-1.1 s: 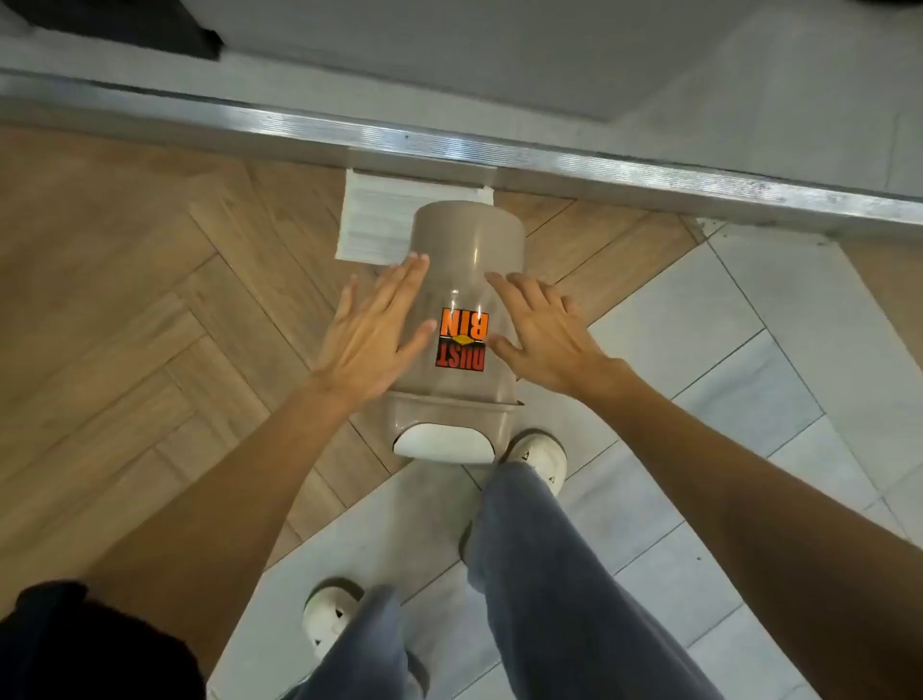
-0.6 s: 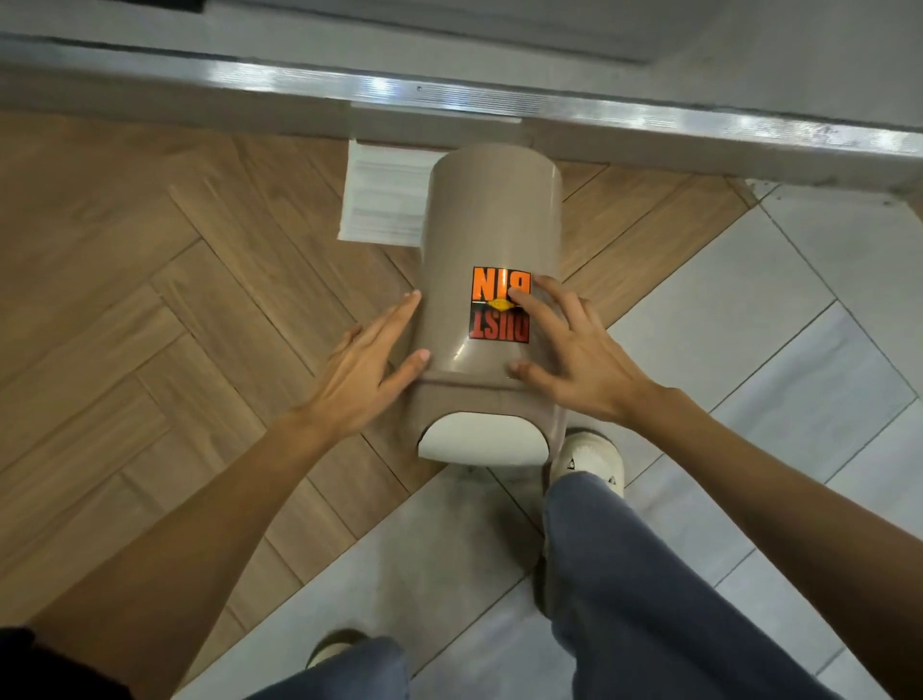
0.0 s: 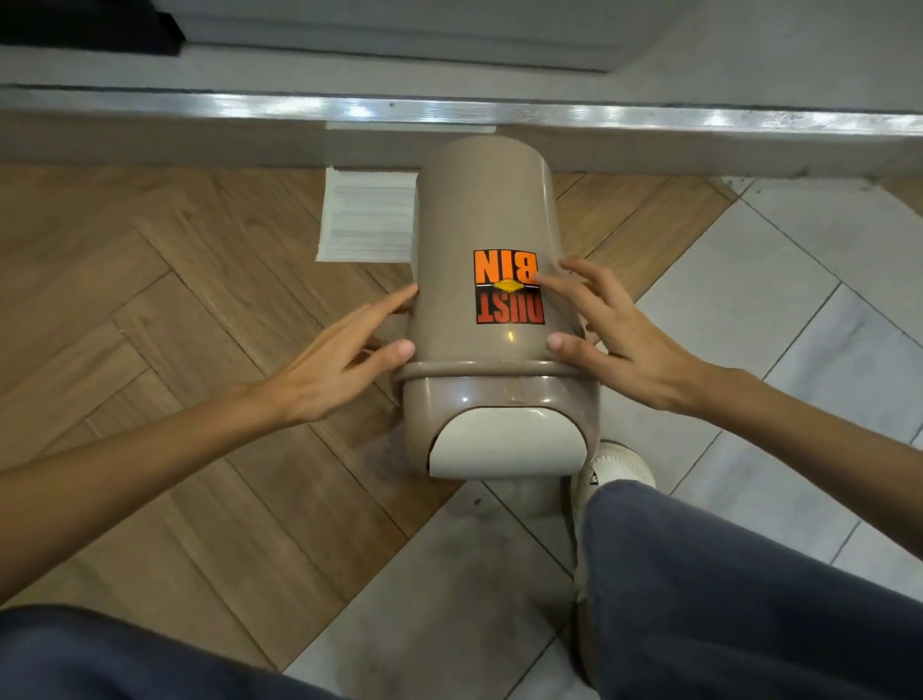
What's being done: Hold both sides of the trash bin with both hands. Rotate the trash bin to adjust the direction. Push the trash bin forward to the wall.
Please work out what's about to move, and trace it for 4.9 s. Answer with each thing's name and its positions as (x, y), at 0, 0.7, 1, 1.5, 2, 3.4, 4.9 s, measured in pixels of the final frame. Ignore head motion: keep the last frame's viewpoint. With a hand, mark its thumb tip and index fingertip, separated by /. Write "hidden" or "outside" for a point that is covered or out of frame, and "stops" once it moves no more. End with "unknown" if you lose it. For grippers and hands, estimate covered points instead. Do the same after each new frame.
beige trash bin with white swing lid: (495, 310) (491, 308) (487, 281) (499, 234) (481, 207) (382, 201) (395, 74)
left hand: (411, 342)/(418, 283) (403, 372)/(387, 382) (388, 310)/(371, 338) (355, 85)/(341, 159) (348, 104)/(330, 125) (240, 133)/(248, 134) outside
right hand: (553, 332)/(536, 273) (598, 375)/(596, 366) (595, 334)/(592, 329) (640, 150)/(623, 151) (606, 133)/(581, 157) (414, 129)/(504, 96) outside

